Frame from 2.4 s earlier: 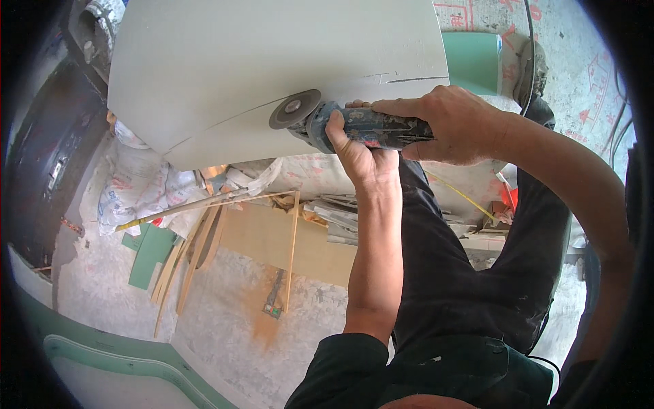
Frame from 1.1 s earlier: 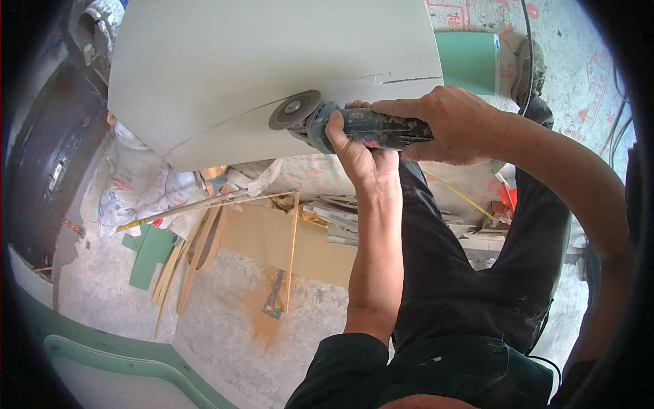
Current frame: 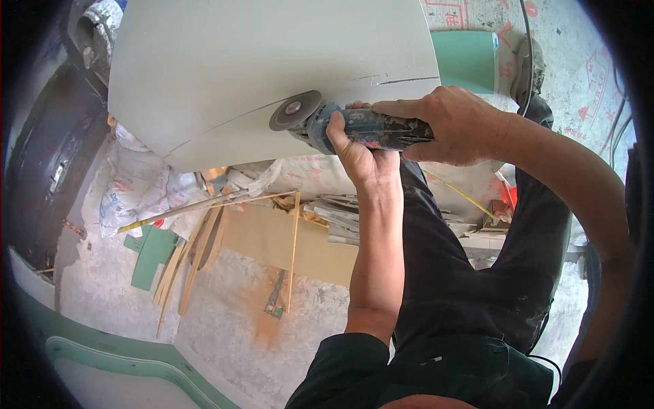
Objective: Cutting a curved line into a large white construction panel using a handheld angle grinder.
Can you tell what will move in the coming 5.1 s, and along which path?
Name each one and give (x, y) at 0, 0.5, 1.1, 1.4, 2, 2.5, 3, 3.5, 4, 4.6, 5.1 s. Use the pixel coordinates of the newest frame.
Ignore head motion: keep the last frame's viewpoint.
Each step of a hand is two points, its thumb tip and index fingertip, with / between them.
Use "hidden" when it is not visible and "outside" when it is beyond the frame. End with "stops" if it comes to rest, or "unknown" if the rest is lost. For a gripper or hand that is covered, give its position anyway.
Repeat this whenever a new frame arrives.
blue angle grinder: (352, 125) (354, 125) (355, 124) (357, 124) (359, 124) (359, 124) (361, 124) stops
left hand: (333, 112)/(348, 109) (335, 113)/(353, 108) (335, 112)/(352, 109) (339, 113)/(354, 109) (340, 113)/(355, 108) (342, 112)/(358, 107) stops
right hand: (418, 155)/(385, 110) (416, 149)/(377, 106) (421, 154)/(389, 109) (424, 155)/(388, 108) (426, 153)/(391, 108) (425, 153)/(390, 108) (424, 148)/(389, 107) (429, 153)/(394, 107) stops

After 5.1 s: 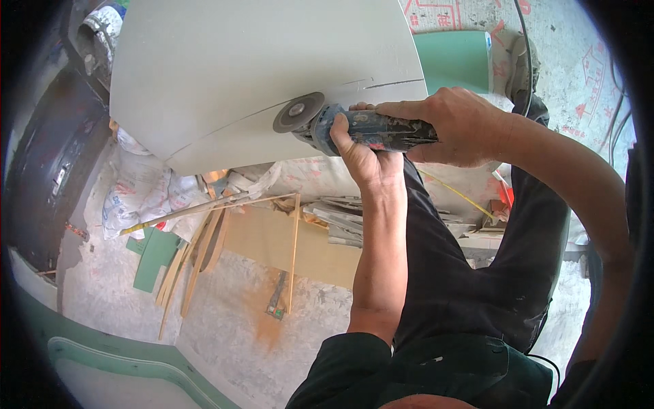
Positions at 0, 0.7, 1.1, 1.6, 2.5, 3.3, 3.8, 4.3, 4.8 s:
blue angle grinder: (356, 127) (357, 126) (358, 126) (360, 126) (362, 126) (364, 126) (367, 126) stops
left hand: (336, 116)/(353, 109) (338, 115)/(354, 110) (340, 114)/(356, 109) (341, 114)/(359, 109) (344, 115)/(360, 109) (347, 115)/(364, 110) stops
right hand: (419, 153)/(383, 109) (420, 151)/(384, 107) (423, 152)/(387, 108) (427, 153)/(391, 108) (428, 155)/(393, 109) (429, 154)/(391, 108) (432, 154)/(394, 106) (436, 156)/(398, 109) (437, 158)/(402, 110)

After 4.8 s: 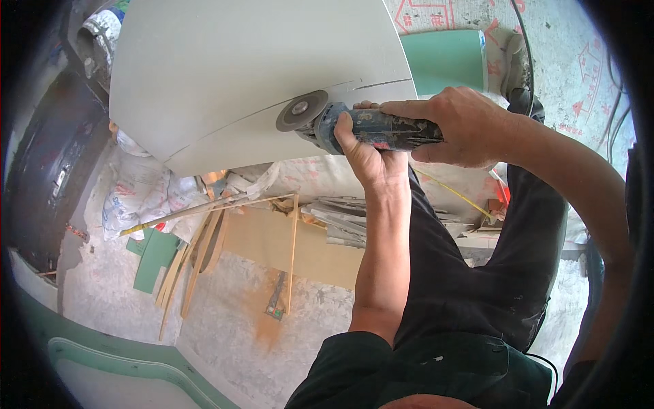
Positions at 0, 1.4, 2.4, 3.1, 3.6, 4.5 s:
left hand: (339, 114)/(358, 109) (344, 113)/(361, 108) (345, 113)/(363, 108) (349, 112)/(366, 108) stops

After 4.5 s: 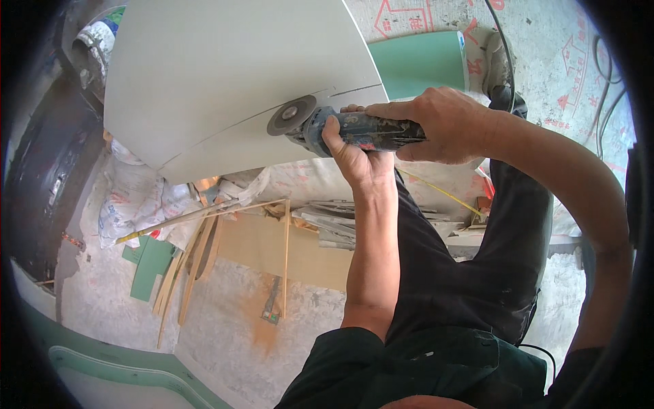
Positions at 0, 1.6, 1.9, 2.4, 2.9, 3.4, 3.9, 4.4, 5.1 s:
blue angle grinder: (346, 128) (350, 127) (352, 127) (353, 127) (355, 127) (356, 128) stops
left hand: (329, 116)/(344, 112) (332, 116)/(348, 111) (333, 114)/(349, 110) (336, 116)/(352, 110) (337, 116)/(353, 110) (337, 116)/(355, 111) stops
right hand: (410, 153)/(374, 111) (415, 153)/(382, 112) (417, 153)/(383, 110) (416, 151)/(380, 108) (418, 153)/(383, 110) stops

